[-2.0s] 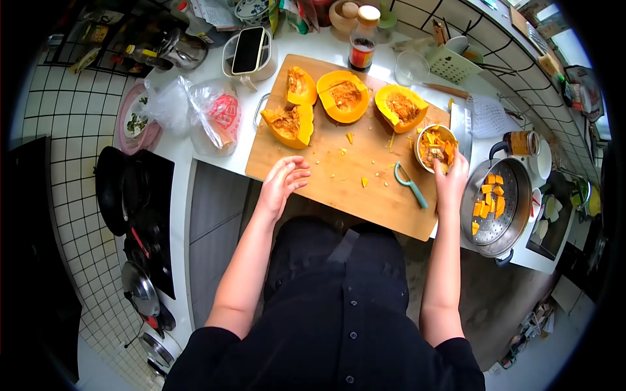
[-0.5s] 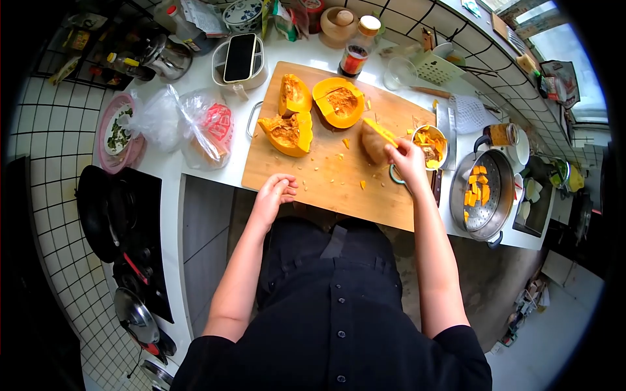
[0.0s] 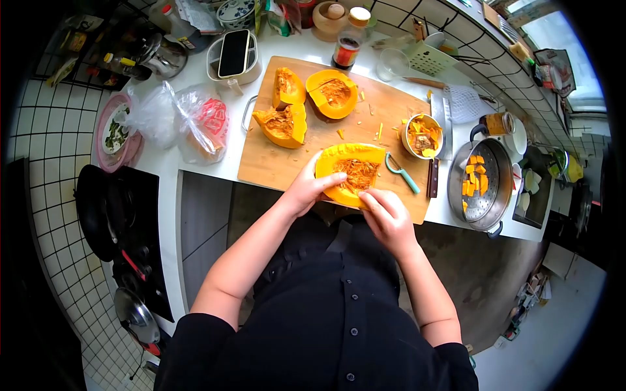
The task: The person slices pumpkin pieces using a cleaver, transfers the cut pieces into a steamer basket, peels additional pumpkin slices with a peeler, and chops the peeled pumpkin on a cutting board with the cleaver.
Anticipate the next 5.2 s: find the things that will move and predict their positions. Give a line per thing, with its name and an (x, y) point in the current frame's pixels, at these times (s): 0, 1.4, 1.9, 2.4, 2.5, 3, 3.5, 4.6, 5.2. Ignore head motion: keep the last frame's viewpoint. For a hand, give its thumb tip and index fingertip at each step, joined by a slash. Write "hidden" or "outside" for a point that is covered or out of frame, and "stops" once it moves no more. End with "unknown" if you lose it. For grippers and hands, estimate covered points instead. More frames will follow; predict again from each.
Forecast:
pumpkin wedge: (350, 173) (350, 155) (357, 157) (363, 154) (364, 154) (364, 152) (362, 150) (363, 138) (374, 147)
steel cleaver with dark handle: (441, 130) (448, 133) (477, 144) (400, 151) (398, 151) (395, 146) (387, 139) (378, 121) (389, 132)
left hand: (346, 174)/(342, 152) (339, 157)/(330, 149) (345, 156)/(335, 151) (356, 154)/(343, 147) (357, 153)/(343, 146) (357, 153)/(343, 145) (356, 150)/(341, 147) (354, 136)/(341, 143) (332, 91)/(330, 104)
right hand: (366, 210)/(365, 196) (441, 165)/(451, 165) (461, 184)/(453, 194) (401, 198)/(391, 215) (399, 197)/(389, 215) (402, 185)/(390, 210) (390, 176)/(380, 203) (381, 160)/(377, 189) (385, 172)/(377, 197)

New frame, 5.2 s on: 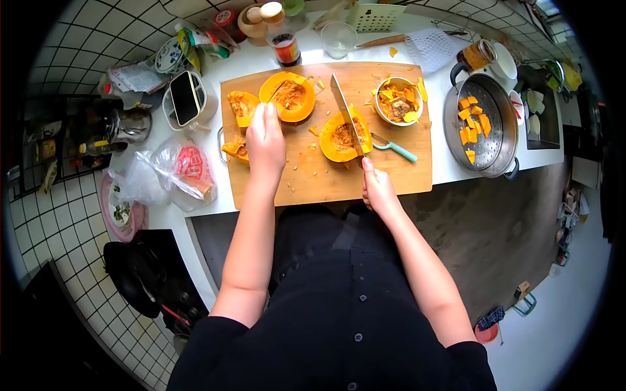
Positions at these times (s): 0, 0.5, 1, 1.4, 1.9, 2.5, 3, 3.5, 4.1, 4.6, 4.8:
pumpkin wedge: (343, 137) (339, 140) (338, 139) (341, 139) (342, 141) (338, 137) (340, 133) (336, 153) (329, 153) stops
steel cleaver with dark handle: (348, 119) (347, 121) (345, 121) (350, 122) (347, 124) (341, 123) (342, 119) (345, 118) (349, 133) stops
left hand: (269, 106)/(276, 118) (275, 148)/(279, 157) (294, 157)/(292, 163) (296, 160)/(294, 166) (310, 162)/(303, 161) (319, 152)/(307, 144) (317, 146)/(305, 130) (324, 149)/(316, 136) (323, 161)/(311, 154) (320, 160)/(310, 152) (318, 160)/(309, 149)
right hand: (365, 158)/(367, 185) (363, 160)/(364, 187) (363, 157)/(365, 184) (365, 157)/(366, 185) (364, 157)/(366, 186) (361, 154)/(365, 181) (359, 152)/(365, 180) (367, 151)/(371, 179) (372, 172)/(371, 191) stops

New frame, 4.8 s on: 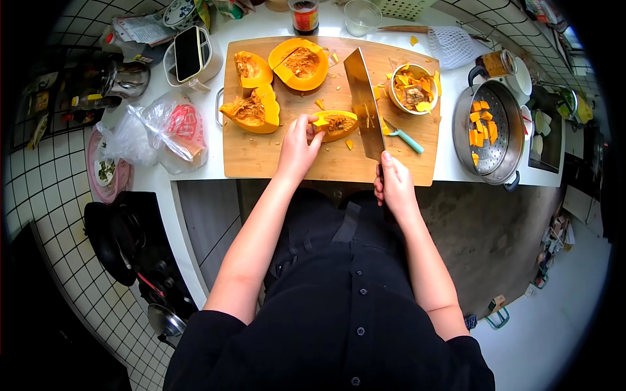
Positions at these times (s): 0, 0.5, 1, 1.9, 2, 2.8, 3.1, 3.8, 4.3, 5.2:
pumpkin wedge: (335, 124) (335, 125) (335, 125) (336, 126) (337, 126) (327, 122) (339, 128) (346, 129) (344, 129) (329, 139)
steel cleaver with dark handle: (365, 108) (362, 109) (362, 107) (364, 106) (366, 106) (362, 100) (363, 111) (350, 106) (344, 105) (347, 127)
left hand: (322, 134)/(314, 121) (320, 130)/(316, 116) (321, 131)/(318, 118) (322, 132)/(318, 119) (322, 132)/(318, 118) (313, 135)/(307, 125) (326, 133)/(322, 123) (331, 137)/(327, 127) (327, 140)/(321, 131) (313, 148)/(309, 140)
right hand: (384, 152)/(379, 175) (382, 149)/(378, 174) (380, 141)/(378, 169) (384, 131)/(378, 159) (385, 131)/(379, 159) (382, 137)/(379, 163) (383, 157)/(377, 182) (357, 145)/(355, 175) (352, 149)/(352, 174) (359, 173)/(352, 203)

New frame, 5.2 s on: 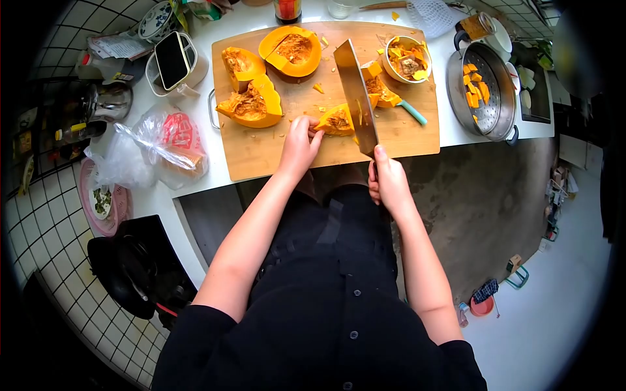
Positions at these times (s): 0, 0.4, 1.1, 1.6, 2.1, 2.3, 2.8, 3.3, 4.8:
pumpkin wedge: (335, 120) (332, 119) (327, 118) (327, 118) (306, 124) (307, 123) (314, 124) stops
steel cleaver with dark handle: (357, 102) (340, 101) (333, 101) (332, 95) (341, 103) (333, 106) (325, 107) (330, 108) (328, 113)
left hand: (321, 133)/(316, 125) (323, 130)/(317, 125) (320, 132)/(315, 127) (319, 135)/(313, 130) (303, 133)/(295, 130) (303, 133)/(298, 130) (311, 135)/(309, 131) stops
right hand: (378, 146)/(376, 178) (354, 138)/(352, 172) (344, 139)/(347, 169) (345, 126)/(345, 162) (363, 139)/(361, 173) (357, 147)/(357, 181) (344, 147)/(342, 178) stops

